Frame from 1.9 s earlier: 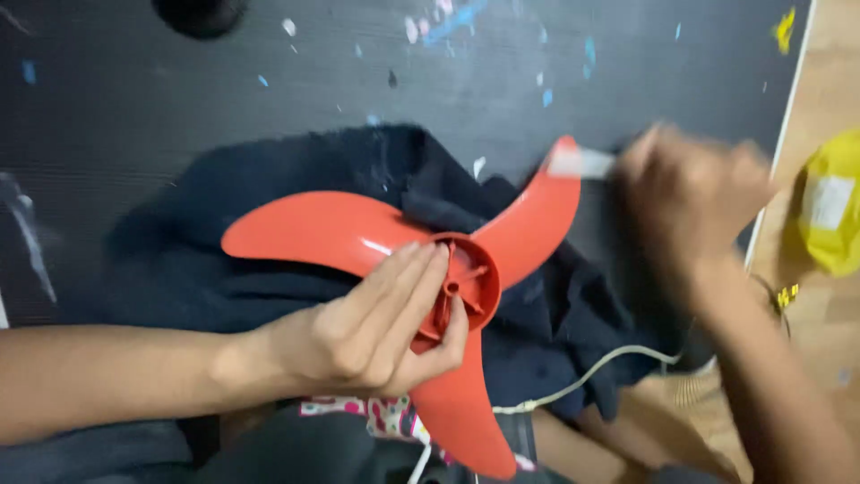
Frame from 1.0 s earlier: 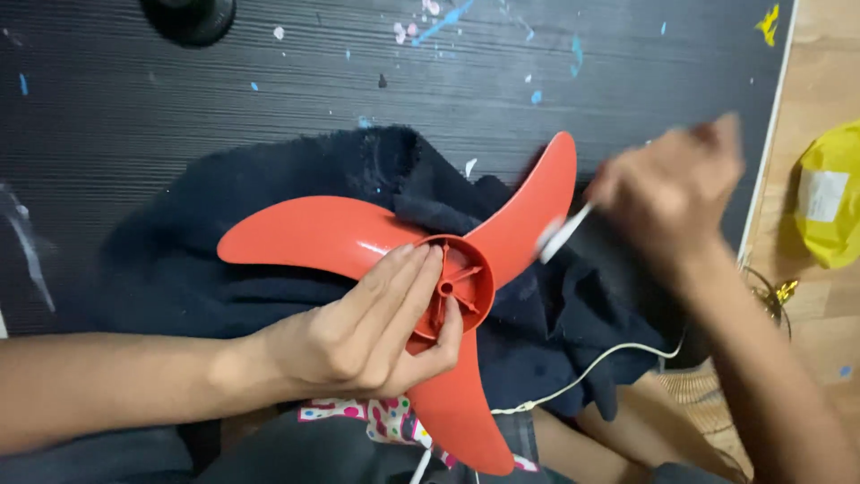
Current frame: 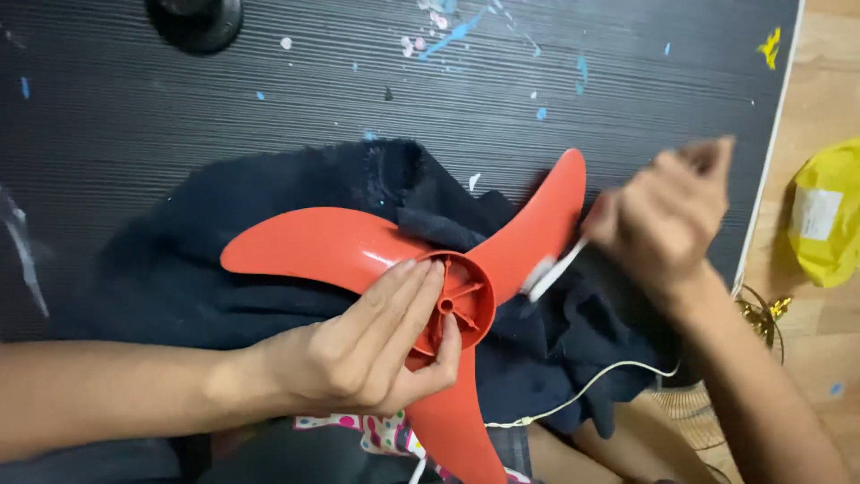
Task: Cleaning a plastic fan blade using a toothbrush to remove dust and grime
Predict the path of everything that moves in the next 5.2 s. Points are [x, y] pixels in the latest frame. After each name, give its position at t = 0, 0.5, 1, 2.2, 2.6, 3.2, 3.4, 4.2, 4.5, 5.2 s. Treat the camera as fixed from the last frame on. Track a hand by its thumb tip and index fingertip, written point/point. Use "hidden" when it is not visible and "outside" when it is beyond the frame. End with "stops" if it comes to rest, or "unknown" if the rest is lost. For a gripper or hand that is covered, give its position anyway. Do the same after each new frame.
white toothbrush: [571, 255] [565, 250] [553, 268] [509, 302] [555, 257] [581, 247] [547, 280] [607, 222] [557, 246] [552, 223]
orange plastic fan blade: [445, 305] [448, 300] [448, 303] [453, 302] [462, 297] [466, 295] [468, 295] [463, 291] [462, 294] [461, 303]
left hand: [426, 315]/[438, 308] [426, 313]/[440, 308] [428, 315]/[440, 308] [434, 318]/[447, 307] [439, 307]/[456, 302] [446, 305]/[459, 299] [447, 302]/[461, 300] [446, 293]/[459, 297] [446, 301]/[459, 299] [448, 305]/[457, 305]
right hand: [634, 169]/[645, 208] [623, 168]/[635, 213] [601, 176]/[617, 201] [531, 218]/[566, 239] [608, 184]/[627, 227] [608, 204]/[634, 242] [599, 204]/[618, 247] [625, 190]/[649, 208] [607, 174]/[625, 220] [629, 133]/[640, 185]

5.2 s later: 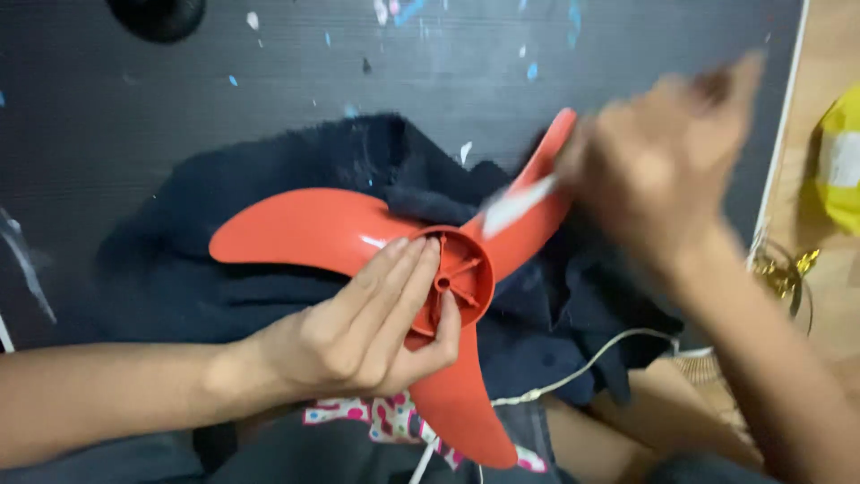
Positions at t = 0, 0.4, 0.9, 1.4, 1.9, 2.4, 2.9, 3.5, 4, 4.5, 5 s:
white toothbrush: [540, 190] [566, 167] [579, 169] [606, 130] [590, 149] [564, 158] [538, 195] [496, 272] [489, 202] [516, 191] [540, 208]
left hand: [430, 287]/[439, 286] [423, 289]/[439, 290] [423, 291]/[437, 291] [418, 288]/[434, 286] [424, 293]/[436, 289] [422, 295]/[433, 294] [421, 299]/[435, 300] [423, 308]/[433, 301] [433, 301]/[441, 294] [433, 297]/[441, 291] [429, 288]/[443, 287]
right hand: [617, 81]/[632, 138] [605, 83]/[623, 136] [608, 99]/[636, 140] [651, 70]/[663, 117] [654, 77]/[660, 118] [638, 78]/[649, 129] [572, 108]/[599, 166] [461, 183]/[514, 201] [457, 126]/[510, 178] [493, 115]/[564, 147] [582, 104]/[614, 139]

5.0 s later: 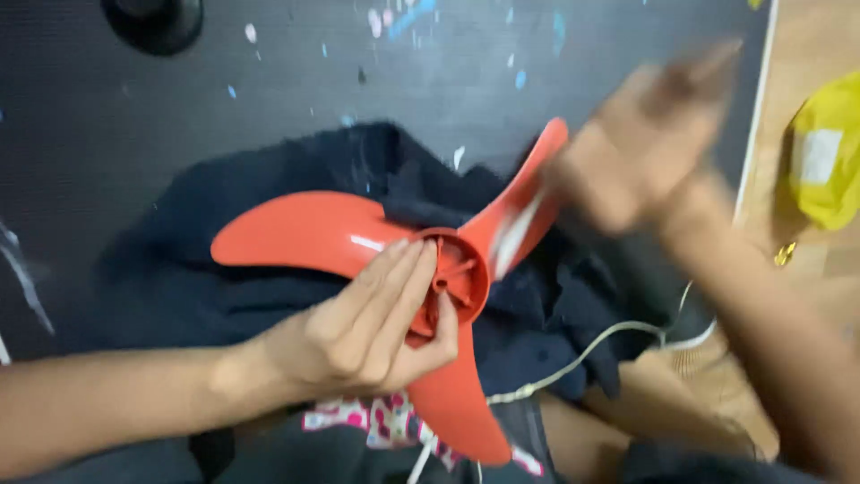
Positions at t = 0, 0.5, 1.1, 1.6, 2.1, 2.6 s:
white toothbrush: [527, 216] [515, 271] [564, 189] [609, 171] [606, 155] [562, 205]
orange plastic fan blade: [442, 284] [440, 283] [434, 277] [451, 290] [448, 298] [448, 305]
left hand: [421, 292]/[435, 291] [420, 292]/[432, 286] [423, 287]/[428, 290] [431, 298]/[444, 296] [439, 309]/[448, 309] [442, 319]/[448, 315]
right hand: [563, 119]/[594, 151] [556, 170]/[602, 201] [585, 139]/[615, 196] [645, 142]/[639, 178] [648, 138]/[648, 182] [612, 168]/[615, 203]

